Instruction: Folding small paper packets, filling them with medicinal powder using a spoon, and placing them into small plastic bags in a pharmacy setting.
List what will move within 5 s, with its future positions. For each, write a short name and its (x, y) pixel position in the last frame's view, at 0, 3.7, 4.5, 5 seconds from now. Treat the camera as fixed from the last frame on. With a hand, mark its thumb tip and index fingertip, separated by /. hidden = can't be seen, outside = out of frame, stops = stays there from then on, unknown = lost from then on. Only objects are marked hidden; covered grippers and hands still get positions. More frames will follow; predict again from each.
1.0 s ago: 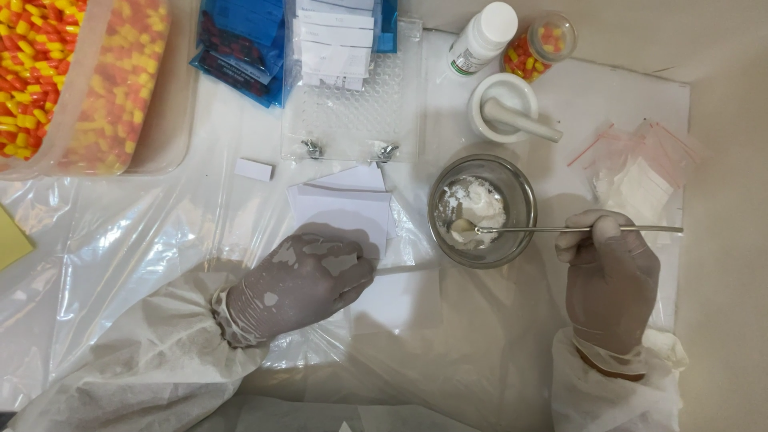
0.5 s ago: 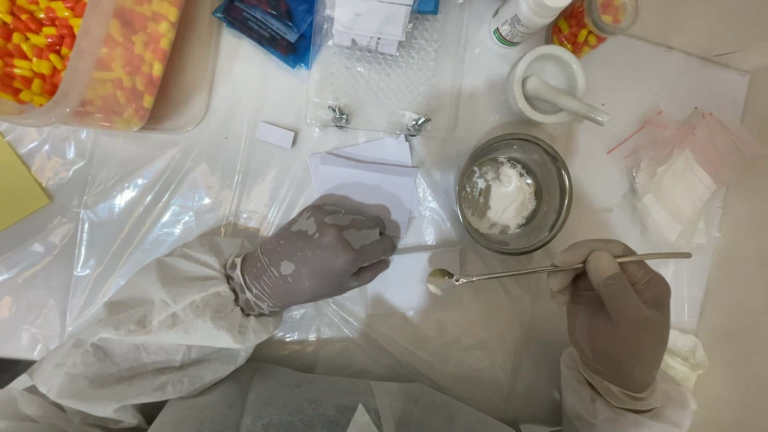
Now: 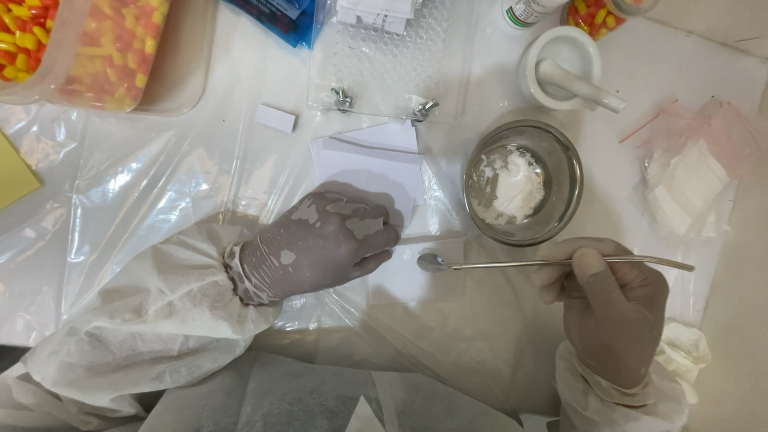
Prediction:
long metal spoon: (556, 263) (588, 202) stops
left hand: (384, 241)/(389, 217) (392, 237)/(386, 243) (392, 272)/(392, 238) (330, 210)/(305, 212)
right hand: (581, 250)/(551, 255) (449, 299)/(452, 291) (454, 290)/(451, 282) (458, 287)/(458, 282)

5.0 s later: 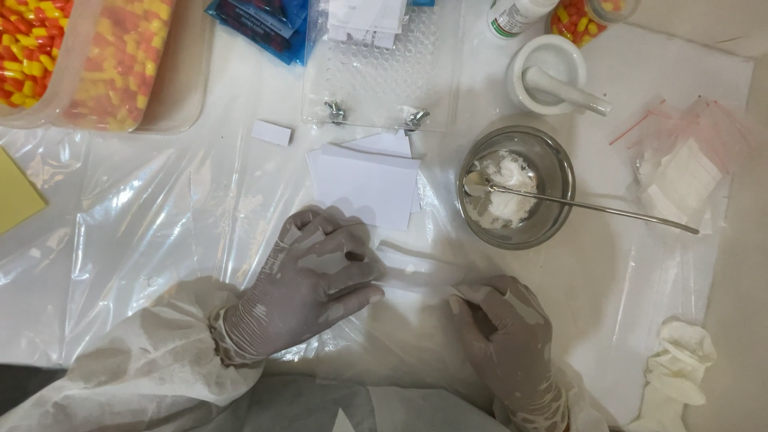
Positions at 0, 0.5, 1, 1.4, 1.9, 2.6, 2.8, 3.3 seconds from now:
left hand: (329, 226)/(304, 228) (384, 269)/(350, 290) (385, 269)/(366, 277) (383, 265)/(364, 281) (385, 260)/(366, 270) (380, 262)/(363, 271) (380, 258)/(362, 272) (380, 257)/(358, 254)
right hand: (458, 296)/(458, 292) (458, 293)/(462, 296) (455, 292)/(460, 299) (457, 290)/(464, 300) (455, 286)/(463, 303) (455, 285)/(464, 305) (454, 284)/(464, 305) (461, 288)/(476, 306)

